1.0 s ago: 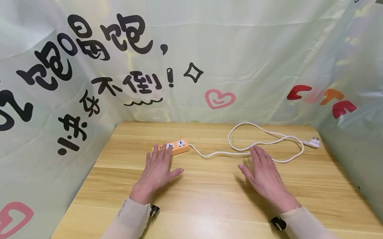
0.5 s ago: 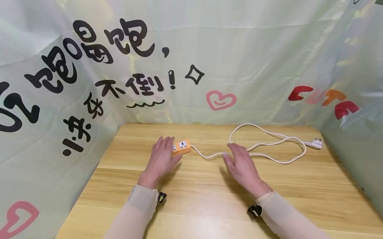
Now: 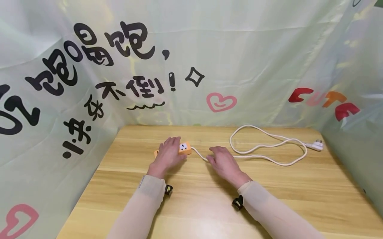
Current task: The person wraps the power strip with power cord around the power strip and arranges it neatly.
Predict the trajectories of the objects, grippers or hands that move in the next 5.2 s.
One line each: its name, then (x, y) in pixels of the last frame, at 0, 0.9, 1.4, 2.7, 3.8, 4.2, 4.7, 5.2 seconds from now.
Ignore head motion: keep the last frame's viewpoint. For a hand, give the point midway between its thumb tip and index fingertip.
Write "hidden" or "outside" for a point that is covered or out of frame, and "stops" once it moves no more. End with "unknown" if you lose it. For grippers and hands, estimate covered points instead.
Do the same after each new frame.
orange power strip with white cord: (181, 149) (181, 148) (185, 140) (192, 151) (196, 152) (193, 140) (191, 136) (190, 142)
left hand: (186, 146) (184, 150) (191, 142) (199, 155) (205, 160) (203, 145) (198, 140) (197, 147)
right hand: (212, 154) (214, 163) (220, 153) (241, 130) (210, 151) (210, 146) (214, 148) (219, 154)

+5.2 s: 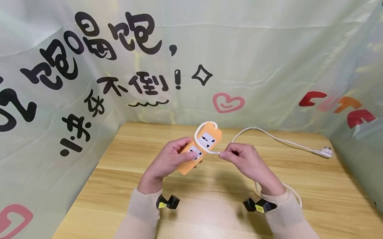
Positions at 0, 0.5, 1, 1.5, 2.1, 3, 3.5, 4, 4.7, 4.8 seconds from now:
orange power strip with white cord: (200, 148) (202, 164) (207, 182) (203, 160) (198, 142) (197, 143) (193, 143) (196, 151) (204, 183) (205, 183)
left hand: (203, 151) (203, 168) (208, 186) (205, 167) (200, 149) (199, 147) (194, 146) (197, 155) (207, 185) (207, 186)
right hand: (226, 159) (229, 162) (226, 165) (217, 157) (214, 158) (220, 156) (218, 157) (220, 159) (224, 162) (224, 162)

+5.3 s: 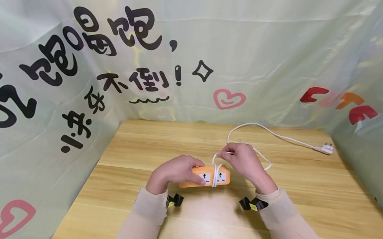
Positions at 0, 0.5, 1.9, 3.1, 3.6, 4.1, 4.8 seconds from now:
orange power strip with white cord: (206, 176) (204, 164) (198, 139) (191, 135) (200, 156) (206, 183) (205, 172)
left hand: (209, 180) (206, 168) (200, 144) (194, 141) (201, 161) (205, 187) (204, 177)
right hand: (223, 156) (218, 153) (218, 155) (222, 154) (225, 158) (226, 165) (219, 160)

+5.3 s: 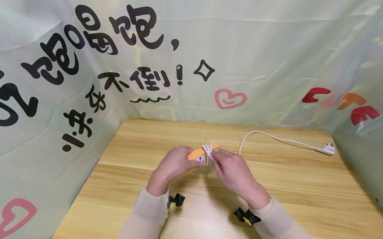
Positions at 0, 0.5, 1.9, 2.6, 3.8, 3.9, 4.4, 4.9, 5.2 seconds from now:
orange power strip with white cord: (203, 155) (198, 146) (198, 142) (201, 173) (204, 174) (203, 169) (201, 149) (198, 145) (198, 144)
left hand: (202, 164) (199, 155) (200, 150) (201, 178) (203, 180) (202, 175) (201, 158) (199, 154) (198, 153)
right hand: (214, 160) (212, 161) (217, 160) (223, 166) (214, 166) (213, 163) stops

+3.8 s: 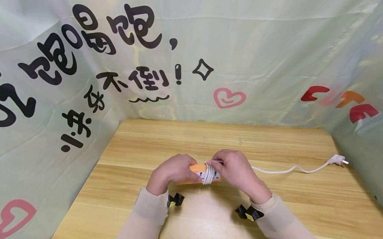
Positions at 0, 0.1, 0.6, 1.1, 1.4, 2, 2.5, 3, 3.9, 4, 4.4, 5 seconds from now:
orange power strip with white cord: (203, 173) (202, 168) (200, 149) (198, 145) (197, 144) (197, 139) (199, 138) (198, 140) (204, 168) (205, 177) (210, 182) (208, 174)
left hand: (202, 179) (201, 174) (200, 157) (198, 153) (197, 152) (197, 145) (198, 142) (198, 147) (201, 173) (203, 178) (205, 185) (205, 180)
right hand: (213, 165) (212, 163) (213, 161) (212, 160) (213, 161) (214, 161) (213, 158) (216, 156) (224, 161) (225, 163) (224, 162) (218, 165)

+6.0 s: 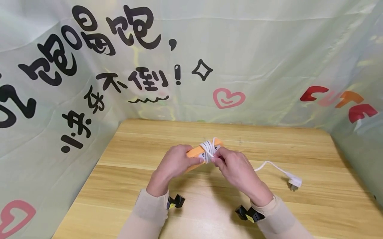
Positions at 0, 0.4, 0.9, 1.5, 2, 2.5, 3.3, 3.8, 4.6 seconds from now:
orange power strip with white cord: (203, 153) (202, 148) (200, 145) (196, 143) (201, 140) (202, 138) (199, 141) (209, 186) (208, 179)
left hand: (202, 160) (201, 156) (199, 153) (194, 149) (200, 146) (201, 144) (198, 148) (206, 187) (203, 181)
right hand: (217, 161) (216, 158) (216, 157) (215, 160) (216, 159) (218, 153) (220, 161) (221, 165) (217, 164)

